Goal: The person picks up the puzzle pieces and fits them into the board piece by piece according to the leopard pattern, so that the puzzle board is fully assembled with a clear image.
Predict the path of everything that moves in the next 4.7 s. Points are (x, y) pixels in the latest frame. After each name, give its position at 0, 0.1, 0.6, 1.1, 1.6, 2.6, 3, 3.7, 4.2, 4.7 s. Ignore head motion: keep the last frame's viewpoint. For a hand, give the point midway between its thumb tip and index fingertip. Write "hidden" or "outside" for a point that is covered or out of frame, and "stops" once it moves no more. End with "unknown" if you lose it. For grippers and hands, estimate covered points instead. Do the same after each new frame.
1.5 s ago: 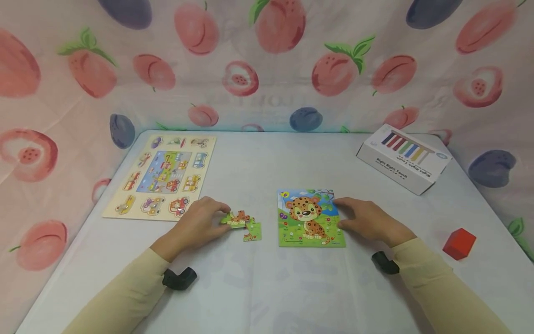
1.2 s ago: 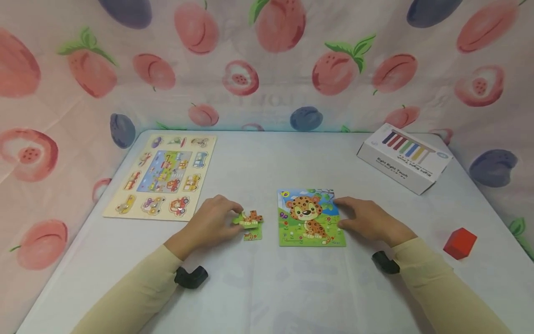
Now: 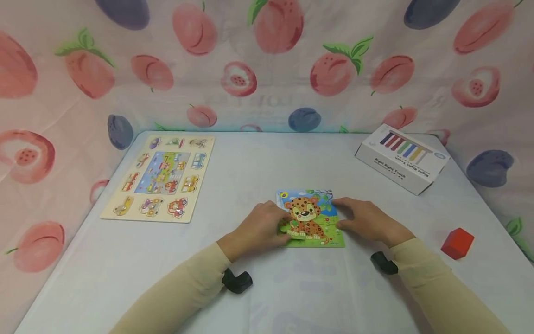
green puzzle piece with leopard paws: (296, 229) (300, 230) (307, 232) (311, 234) stops
left hand: (292, 229) (294, 230) (303, 234) (307, 233) (308, 233) (309, 233) (307, 233) (291, 223) (264, 218) (254, 225)

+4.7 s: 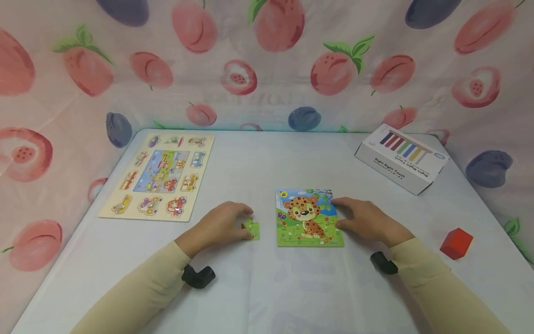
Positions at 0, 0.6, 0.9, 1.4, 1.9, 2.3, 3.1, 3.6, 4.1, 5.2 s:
green grass corner puzzle piece: (251, 230) (251, 230) (252, 231) (253, 228) (264, 224) (279, 225) (300, 229) (312, 231) (320, 233) (330, 233)
left hand: (253, 225) (253, 228) (253, 228) (254, 225) (266, 222) (279, 223) (300, 229) (311, 231) (318, 231) (328, 229)

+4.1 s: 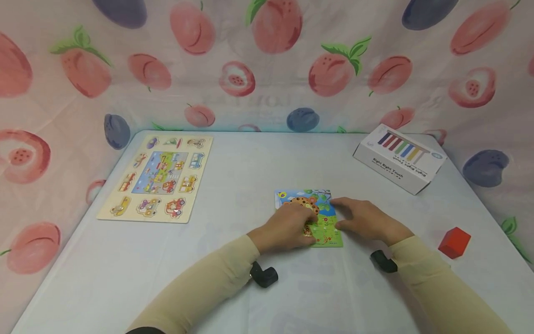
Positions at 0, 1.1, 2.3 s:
green grass corner puzzle piece: (319, 233) (328, 233) (330, 234)
left hand: (317, 231) (327, 230) (328, 231)

